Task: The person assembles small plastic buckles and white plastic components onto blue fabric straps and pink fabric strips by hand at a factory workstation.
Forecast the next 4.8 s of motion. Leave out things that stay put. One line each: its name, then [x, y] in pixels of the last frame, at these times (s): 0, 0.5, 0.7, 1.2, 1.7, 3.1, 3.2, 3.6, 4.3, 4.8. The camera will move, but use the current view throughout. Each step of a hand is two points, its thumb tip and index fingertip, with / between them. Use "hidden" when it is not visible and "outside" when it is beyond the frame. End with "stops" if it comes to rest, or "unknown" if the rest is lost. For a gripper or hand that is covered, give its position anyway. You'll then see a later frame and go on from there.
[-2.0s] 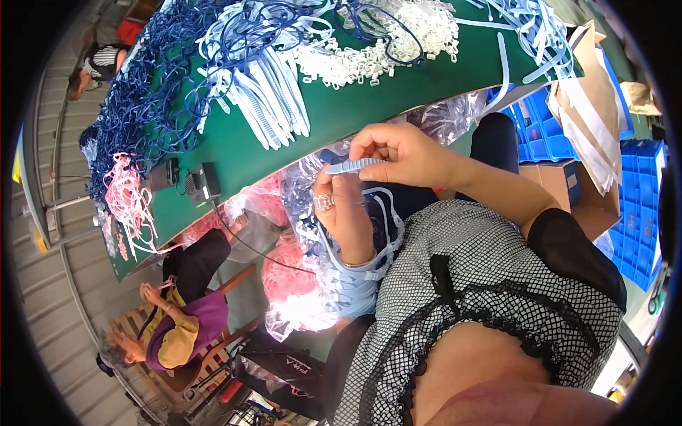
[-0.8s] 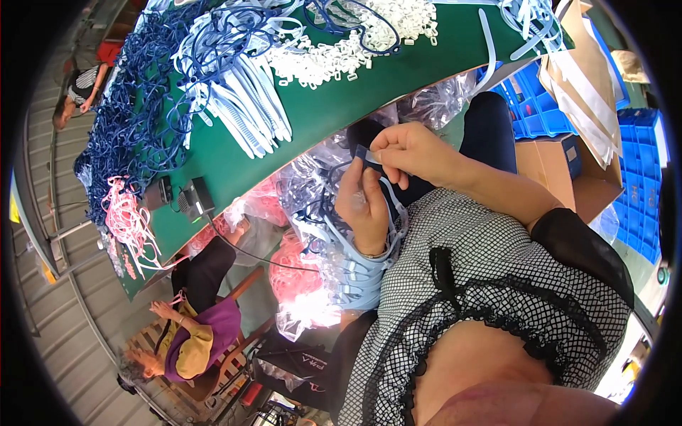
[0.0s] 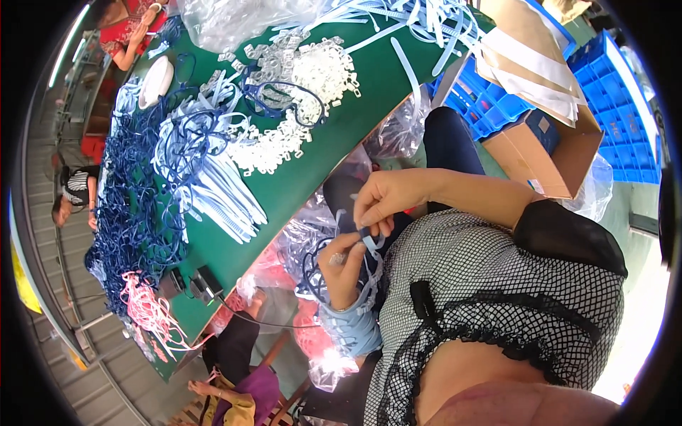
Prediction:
light blue strap: [372, 247] [368, 222] [381, 195] [376, 185] [373, 175] [367, 188] [372, 177] [350, 196] [354, 199] [350, 206]
dark blue goggle frame: [363, 233] [365, 214] [379, 211] [377, 211] [348, 210] hidden hidden hidden hidden hidden
clear plastic buckle: [338, 259] [336, 243] [350, 241] [346, 229] [299, 168] [300, 227] [307, 220] [331, 206] [325, 215] [347, 206]
white plastic loop: hidden hidden hidden hidden hidden [361, 191] [366, 178] [361, 191] [351, 198] [355, 203]
left hand: [359, 243]/[359, 234] [358, 227]/[363, 221] [374, 229]/[377, 221] [366, 217]/[371, 214] [304, 160]/[296, 153] [318, 214]/[323, 212] [318, 218]/[324, 205] [325, 213]/[341, 199] [316, 220]/[334, 215] [345, 212]/[347, 207]
right hand: [365, 222]/[365, 229] [363, 172]/[365, 181] [366, 144]/[364, 159] [351, 160]/[351, 156] [357, 152]/[355, 154] [363, 200]/[354, 187] [365, 190]/[357, 178] [361, 202]/[349, 192] [352, 207]/[342, 200] [357, 204]/[358, 197]

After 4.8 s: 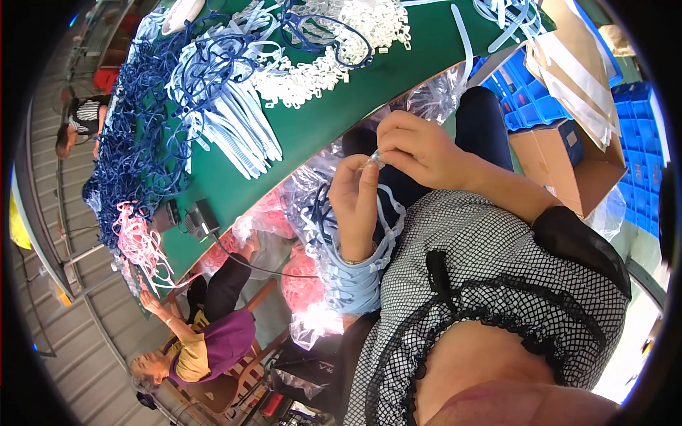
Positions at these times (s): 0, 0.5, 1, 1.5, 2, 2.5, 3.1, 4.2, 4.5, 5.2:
light blue strap: [377, 159] [401, 155] [393, 161] [378, 142] [385, 169] [383, 163] [351, 144] hidden hidden hidden
clear plastic buckle: [374, 159] [377, 166] [376, 179] [374, 182] [371, 185] [371, 181] [342, 184] hidden hidden hidden
white plastic loop: [382, 157] [385, 162] [380, 169] [378, 167] [377, 178] [377, 169] [344, 165] hidden hidden hidden
dark blue goggle frame: [331, 38] [331, 38] [331, 38] [331, 38] [331, 38] [331, 38] [331, 38] [379, 155] [383, 148] [381, 178]
light blue strap: [468, 49] [468, 49] [468, 49] [468, 49] [468, 49] [468, 49] [468, 49] [468, 49] [451, 22] [400, 161]
left hand: [371, 164]/[372, 160] [368, 167]/[377, 161] [368, 174]/[374, 171] [382, 174]/[377, 167] [386, 180]/[374, 167] [364, 177]/[377, 177] [330, 193]/[351, 179] [333, 148]/[347, 128] [353, 145]/[360, 126] [360, 162]/[355, 143]
right hand: [386, 157]/[388, 150] [390, 175]/[382, 157] [387, 177]/[381, 165] [388, 167]/[391, 159] [392, 161]/[392, 163] [385, 171]/[373, 150] [384, 78]/[372, 60] [456, 51]/[460, 40] [453, 25]/[454, 12] [388, 155]/[382, 151]

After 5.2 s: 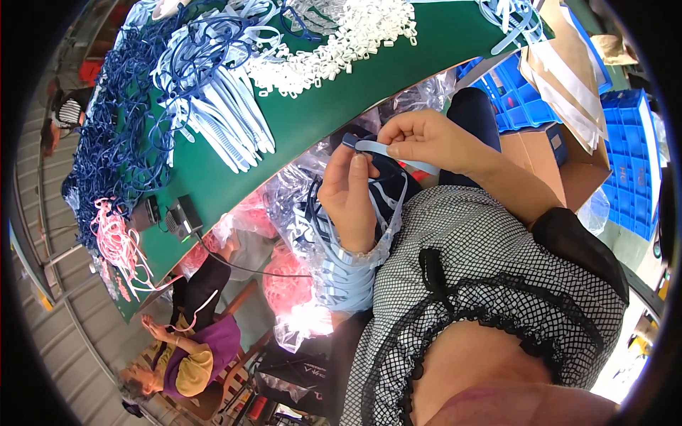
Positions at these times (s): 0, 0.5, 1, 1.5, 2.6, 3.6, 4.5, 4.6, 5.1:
dark blue goggle frame: [378, 176] [379, 159] [390, 149] [393, 147] [406, 149] [416, 123] [399, 138] [399, 140] hidden
light blue strap: [405, 158] [422, 167] [429, 165] [429, 162] [416, 153] [419, 86] [401, 94] [400, 95] [399, 110]
white plastic loop: hidden hidden hidden hidden hidden hidden [362, 98] [364, 101] [376, 113]
left hand: [360, 157]/[355, 138] [378, 161]/[370, 145] [391, 160]/[385, 145] [394, 160]/[390, 142] [402, 165]/[402, 155] [400, 121]/[396, 107] [363, 105]/[358, 100] [363, 105]/[358, 97] [368, 115]/[373, 114]
right hand: [390, 152]/[382, 148] [396, 147]/[388, 150] [405, 145]/[399, 152] [405, 144]/[397, 150] [404, 124]/[397, 138] [406, 62]/[399, 70] [385, 101]/[389, 100] [385, 102]/[388, 101] [378, 120]/[378, 108]

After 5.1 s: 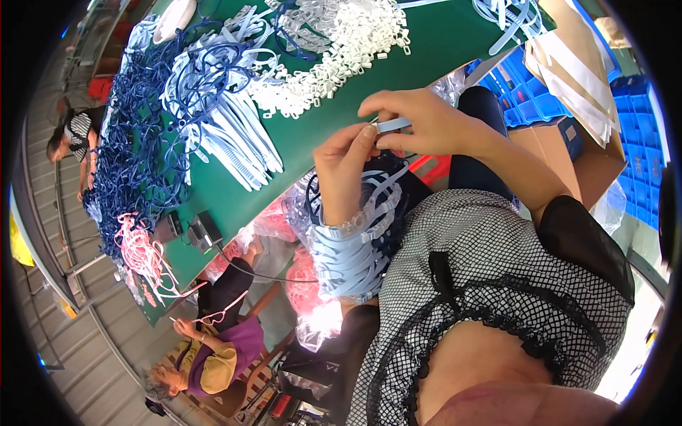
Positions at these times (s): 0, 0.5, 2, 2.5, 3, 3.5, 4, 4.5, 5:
light blue strap: [394, 125] [375, 91] [370, 74] [390, 136] [393, 141] [403, 151] [394, 165] [390, 150] [382, 180]
white plastic loop: [375, 126] [387, 86] [389, 76] [384, 136] [386, 147] [387, 158] [385, 171] [378, 168] [389, 171]
clear plastic buckle: hidden hidden [295, 84] [345, 145] [372, 149] [380, 162] [374, 187] [374, 190] [374, 193]
left hand: [368, 129]/[373, 127] [343, 100]/[347, 101] [300, 94]/[299, 86] [326, 146]/[351, 145] [356, 152]/[369, 156] [372, 162]/[378, 155] [363, 182]/[371, 184] [372, 174]/[371, 162] [397, 174]/[383, 161]
right hand: [377, 133]/[376, 121] [387, 95]/[382, 84] [383, 86]/[374, 75] [383, 147]/[374, 134] [385, 145]/[381, 136] [393, 168]/[387, 154] [389, 183]/[384, 169] [391, 165]/[385, 151] [395, 167]/[394, 164]

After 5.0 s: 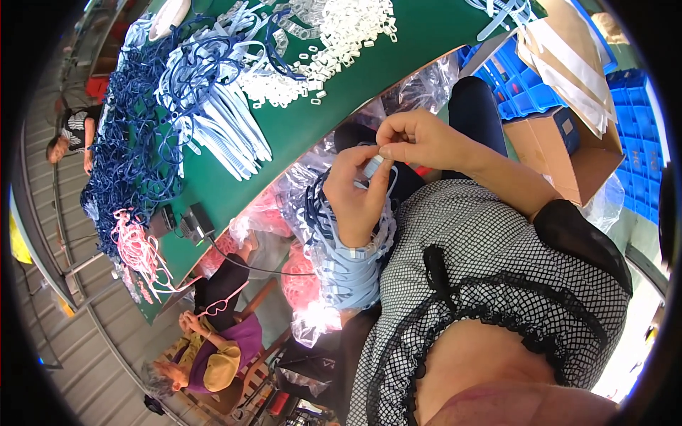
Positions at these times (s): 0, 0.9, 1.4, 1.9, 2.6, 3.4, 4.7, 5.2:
dark blue goggle frame: hidden hidden [401, 137] [376, 149] [342, 167] [332, 181] [348, 160] [355, 158]
light blue strap: [372, 167] [370, 155] [352, 156] [312, 187] [364, 198] hidden hidden hidden
white plastic loop: [378, 159] [366, 159] [316, 177] hidden hidden hidden hidden hidden
clear plastic buckle: [363, 181] [356, 170] [303, 189] hidden hidden hidden hidden hidden
light blue strap: hidden hidden hidden hidden hidden [376, 185] [390, 169] [395, 170]
clear plastic buckle: hidden hidden hidden hidden [333, 213] [304, 206] [344, 192] [349, 190]
left hand: [387, 161]/[372, 148] [349, 170]/[359, 164] [298, 196]/[302, 186] [291, 198]/[287, 189] [316, 192]/[322, 169] [313, 191]/[311, 177] [355, 175]/[344, 161] [361, 174]/[352, 161]
right hand: [384, 154]/[384, 152] [376, 153]/[370, 137] [388, 157]/[378, 144] [359, 234]/[353, 218] [252, 139]/[244, 141] [345, 181]/[345, 177] [366, 157]/[367, 165] [368, 156]/[367, 164]

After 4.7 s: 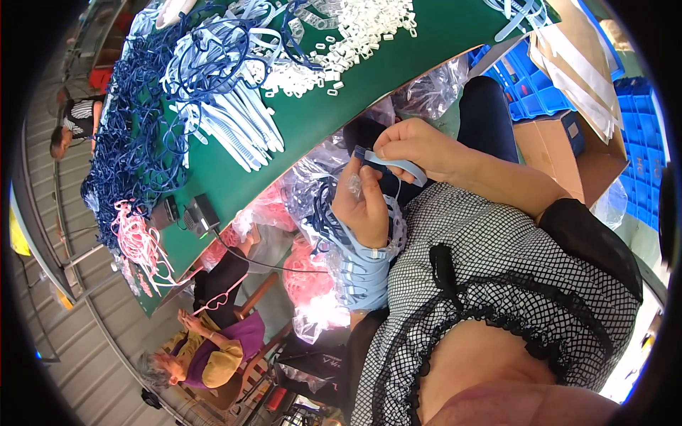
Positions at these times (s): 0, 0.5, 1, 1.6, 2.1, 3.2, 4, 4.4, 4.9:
dark blue goggle frame: [360, 154] [367, 153] [373, 153] [409, 171] [412, 171] [425, 137] hidden hidden hidden
light blue strap: [403, 165] [408, 167] [411, 171] [409, 147] [431, 100] [402, 89] [376, 136] [380, 138] [406, 143]
clear plastic buckle: [355, 187] [361, 185] [372, 185] [380, 188] [379, 188] [320, 105] [337, 154] [344, 157] [363, 157]
white plastic loop: hidden hidden hidden hidden [331, 94] [326, 97] [363, 138] [369, 140] [390, 147]
left hand: [368, 170]/[356, 155] [373, 169]/[364, 156] [381, 167]/[370, 156] [399, 185]/[401, 177] [401, 188]/[406, 182] [328, 101]/[320, 98] [357, 144]/[352, 134] [364, 146]/[363, 139] [382, 149]/[384, 149]
right hand: [380, 152]/[380, 160] [381, 151]/[380, 159] [388, 144]/[384, 155] [408, 117]/[409, 119] [440, 13]/[433, 27] [406, 94]/[404, 93] [392, 137]/[393, 140] [395, 140]/[398, 140] [398, 159]/[388, 141]

